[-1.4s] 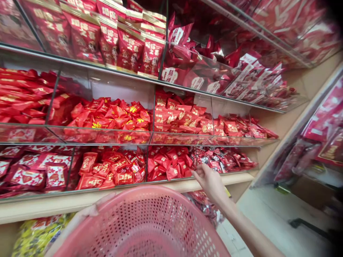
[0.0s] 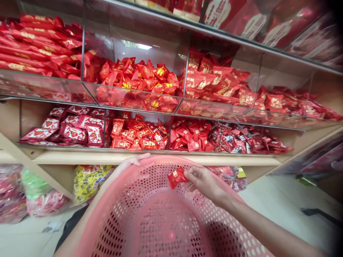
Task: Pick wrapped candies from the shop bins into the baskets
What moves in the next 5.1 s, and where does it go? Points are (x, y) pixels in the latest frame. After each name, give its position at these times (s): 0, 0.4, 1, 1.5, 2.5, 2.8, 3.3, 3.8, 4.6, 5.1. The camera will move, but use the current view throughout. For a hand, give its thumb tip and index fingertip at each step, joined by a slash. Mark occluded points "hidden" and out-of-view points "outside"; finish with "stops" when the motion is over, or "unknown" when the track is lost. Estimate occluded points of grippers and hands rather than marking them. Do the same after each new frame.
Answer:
pink perforated plastic basket: (169, 213) (169, 208) (169, 207) (174, 225) (174, 225) (174, 225) (174, 225) (174, 225) hidden hidden
red candy with gold emblem: (177, 178) (167, 191) (166, 178) (166, 166) (170, 173) (170, 184) (169, 199) (169, 199) (171, 194) (171, 194)
left hand: (144, 157)/(148, 155) (146, 160)/(150, 159) (136, 173)/(144, 167) (162, 175)/(162, 188) (181, 193)/(175, 201) (164, 174)/(161, 179) (166, 192)/(163, 198) (176, 183)/(176, 174) unknown
right hand: (183, 172)/(189, 179) (171, 183)/(178, 188) (173, 171)/(177, 176) (175, 162)/(178, 169) (183, 167)/(167, 175) (181, 170)/(167, 177) (177, 191)/(177, 194) (191, 172)/(179, 181) (213, 144)/(210, 135) (202, 144)/(207, 133)

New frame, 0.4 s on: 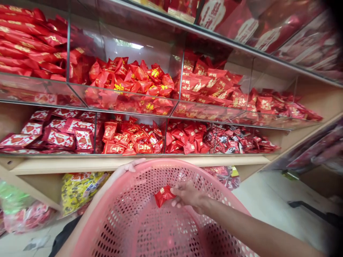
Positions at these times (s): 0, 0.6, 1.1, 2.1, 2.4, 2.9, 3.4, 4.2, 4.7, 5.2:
pink perforated plastic basket: (167, 216) (167, 214) (174, 237) (174, 237) (174, 237) (174, 237) (174, 237) hidden hidden (171, 210)
red candy with gold emblem: (164, 196) (163, 183) (163, 171) (168, 178) (168, 189) (166, 204) (167, 205) (168, 199) stops
left hand: (142, 164)/(146, 163) (131, 178)/(140, 171) (159, 181)/(159, 194) (179, 199)/(173, 207) (161, 179)/(158, 185) (163, 196)/(160, 203) (173, 187)/(174, 177) unknown
right hand: (168, 187)/(175, 192) (170, 175)/(175, 180) (173, 166)/(175, 173) (181, 171)/(164, 181) (179, 174)/(165, 182) (174, 195)/(174, 198) (188, 175)/(176, 185) (209, 145)/(206, 136) (198, 145)/(202, 133) (206, 152)/(213, 138)

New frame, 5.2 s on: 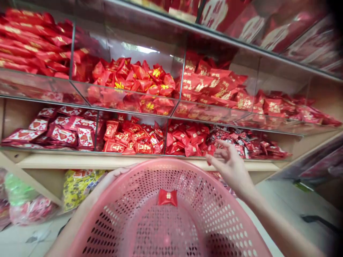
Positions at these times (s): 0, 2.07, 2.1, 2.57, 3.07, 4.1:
pink perforated plastic basket: (167, 214) (163, 219) (163, 219) (164, 223) (165, 225) (164, 219)
red candy with gold emblem: (211, 153) (165, 192) stops
red candy with gold emblem: hidden (196, 135) (196, 136) (212, 142) (177, 210) (166, 221)
left hand: (132, 166)/(138, 166) (121, 163)/(128, 160) (121, 163)/(128, 160) (124, 164)/(131, 163) (129, 167)/(134, 164) (124, 163)/(131, 162)
right hand: (207, 155)/(216, 141) (196, 132)/(197, 129) (196, 133)/(199, 131) (221, 142)/(221, 141) (184, 200)/(190, 202) (185, 201)/(184, 203)

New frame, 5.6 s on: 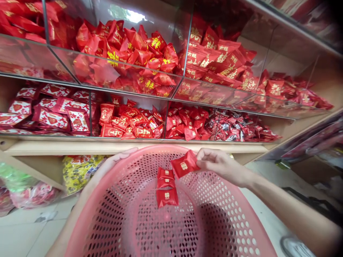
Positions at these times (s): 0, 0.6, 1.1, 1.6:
red candy with gold emblem: (185, 164) (192, 188) (184, 187) (180, 186)
right hand: (198, 164)/(202, 165) (188, 175)/(185, 180) (183, 188)/(184, 179) (188, 194)/(181, 180)

